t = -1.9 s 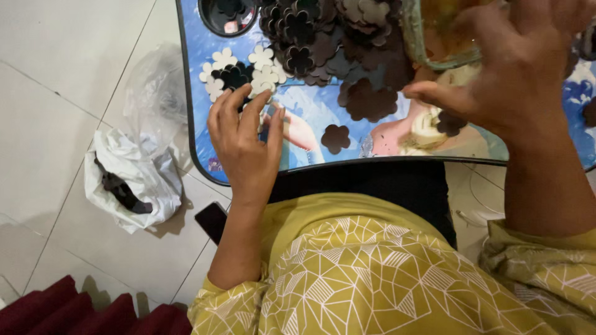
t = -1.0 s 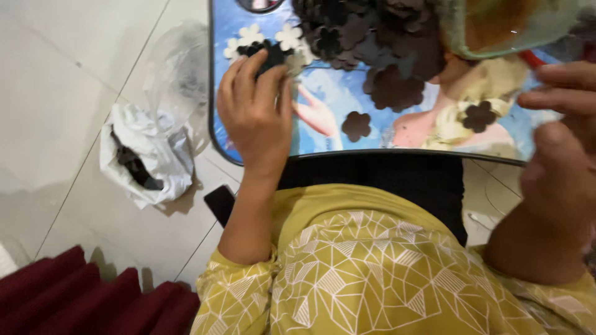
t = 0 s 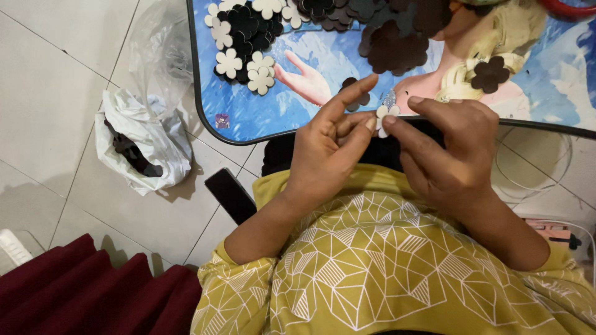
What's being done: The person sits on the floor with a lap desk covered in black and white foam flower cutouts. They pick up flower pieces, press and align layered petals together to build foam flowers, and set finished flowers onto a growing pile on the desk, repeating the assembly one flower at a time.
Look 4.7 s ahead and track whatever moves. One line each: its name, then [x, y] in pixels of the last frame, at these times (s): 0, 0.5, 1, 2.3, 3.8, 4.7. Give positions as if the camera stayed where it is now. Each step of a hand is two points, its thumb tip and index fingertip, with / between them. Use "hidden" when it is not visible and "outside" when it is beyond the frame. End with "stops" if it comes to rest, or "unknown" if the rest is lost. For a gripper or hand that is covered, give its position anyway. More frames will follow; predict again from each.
white-backed black foam flower: [386, 120] [384, 122] [385, 123] [439, 117] [392, 151] [391, 150]
brown foam flower: [394, 50] [394, 50] [394, 50] [382, 53] hidden hidden
left hand: [373, 124]/[372, 77] [370, 124]/[364, 76] [370, 125]/[363, 76] [363, 64]/[351, 59] [374, 132]/[387, 103] [376, 137]/[381, 102]
right hand: [407, 139]/[387, 121] [405, 137]/[387, 117] [423, 141]/[415, 118] [455, 125]/[500, 87] [408, 151]/[417, 93] [402, 148]/[415, 92]

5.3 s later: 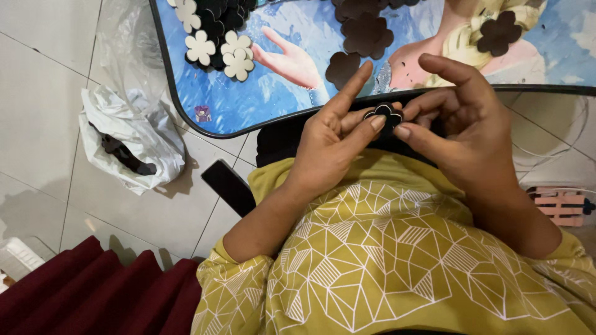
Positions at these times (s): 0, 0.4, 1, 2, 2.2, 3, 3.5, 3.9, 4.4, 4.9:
white-backed black foam flower: [384, 119] [384, 121] [387, 120] [393, 121] [392, 118] [368, 97] [335, 6] outside stops
left hand: [381, 121]/[366, 63] [383, 126]/[354, 60] [383, 125]/[356, 62] [374, 118]/[370, 81] [388, 136]/[374, 78] [362, 105]/[337, 54] outside outside [362, 23]/outside [359, 21]/outside
right hand: [404, 131]/[427, 63] [404, 125]/[426, 68] [401, 124]/[422, 69] [408, 122]/[430, 64] [407, 122]/[429, 64] [428, 99]/[443, 52] [427, 96]/[439, 47] [455, 87]/[468, 35] outside outside

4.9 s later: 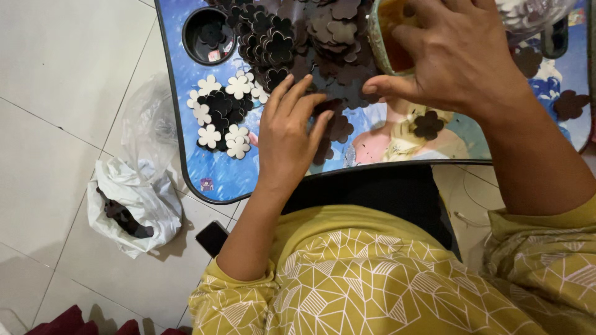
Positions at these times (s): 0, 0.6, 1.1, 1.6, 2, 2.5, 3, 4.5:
white-backed black foam flower: [237, 147] [237, 147] [237, 147] [236, 144] [246, 163] [332, 188] [335, 190] [335, 195]
brown foam flower: hidden [314, 107] [321, 132] [323, 139] stops
left hand: [326, 115]/[319, 98] [308, 113]/[304, 105] [319, 137]/[309, 117] [247, 149]/[223, 144] [259, 167]/[251, 165] [322, 194]/[319, 159] [324, 195]/[321, 159] [325, 193]/[324, 161]
right hand: [372, 96]/[412, 40] [395, 112]/[436, 62] [411, 120]/[439, 83] [417, 200]/[423, 152] [365, 203]/[366, 183] [360, 198]/[342, 191] [355, 203]/[339, 191] [351, 191]/[357, 170]

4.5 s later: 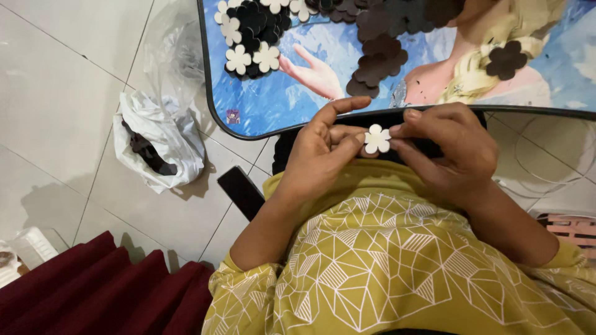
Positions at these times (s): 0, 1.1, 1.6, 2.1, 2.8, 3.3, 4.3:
white-backed black foam flower: [376, 140] [413, 116] [408, 153] [402, 144] [400, 143] [396, 141] [389, 138]
brown foam flower: [372, 70] [376, 57] [392, 148] [390, 145] hidden hidden hidden
left hand: [364, 138]/[366, 102] [362, 77]/[357, 67] [377, 148]/[384, 136] [380, 147]/[390, 115] [379, 145]/[391, 116] [389, 153]/[387, 111] [382, 143]/[376, 107]
right hand: [394, 137]/[410, 109] [431, 124]/[458, 84] [431, 148]/[432, 100] [427, 140]/[433, 97] [421, 138]/[429, 96] [416, 140]/[426, 91] [404, 142]/[427, 84]

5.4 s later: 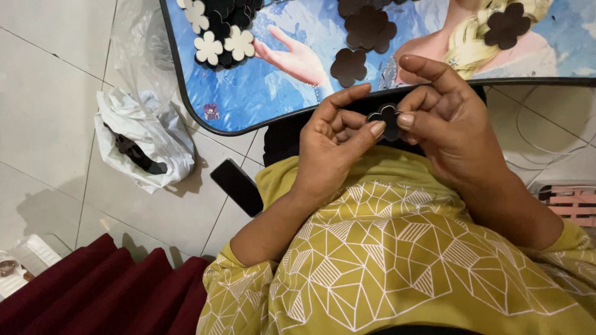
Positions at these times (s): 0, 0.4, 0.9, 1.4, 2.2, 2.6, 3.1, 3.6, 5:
left hand: [378, 129]/[365, 90] [374, 126]/[363, 89] [382, 135]/[374, 98] [380, 135]/[371, 99] [371, 126]/[358, 91] [372, 125]/[354, 86] [386, 139]/[362, 82] [374, 127]/[360, 84] outside
right hand: [405, 118]/[405, 64] [392, 135]/[411, 61] [399, 136]/[426, 60] [401, 128]/[426, 59] [407, 117]/[425, 54] [394, 133]/[411, 63] [407, 125]/[418, 65] [406, 123]/[411, 67] [434, 101]/[440, 49]

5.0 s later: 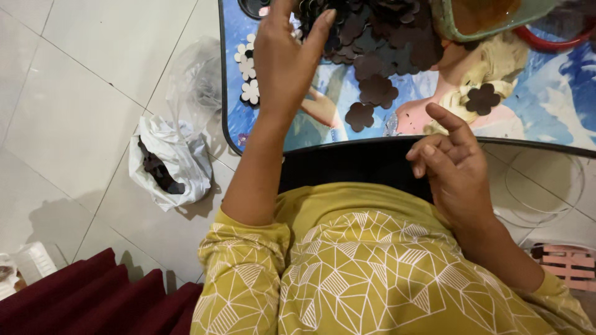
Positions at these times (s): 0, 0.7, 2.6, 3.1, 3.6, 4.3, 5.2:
white-backed black foam flower: [276, 88] [276, 88] [276, 88] [281, 94] [376, 138] [378, 146] [385, 154]
left hand: [331, 18]/outside [370, 95]/[361, 68] [283, 96]/[274, 71] [289, 99]/[282, 86] [367, 142]/[371, 113] [367, 147]/[368, 115] [373, 149]/[377, 115]
right hand: [426, 149]/[432, 110] [461, 64]/[505, 12] [493, 150]/[484, 104] [522, 156]/[459, 130] [412, 153]/[397, 141] [396, 162]/[381, 143] [401, 156]/[413, 141]

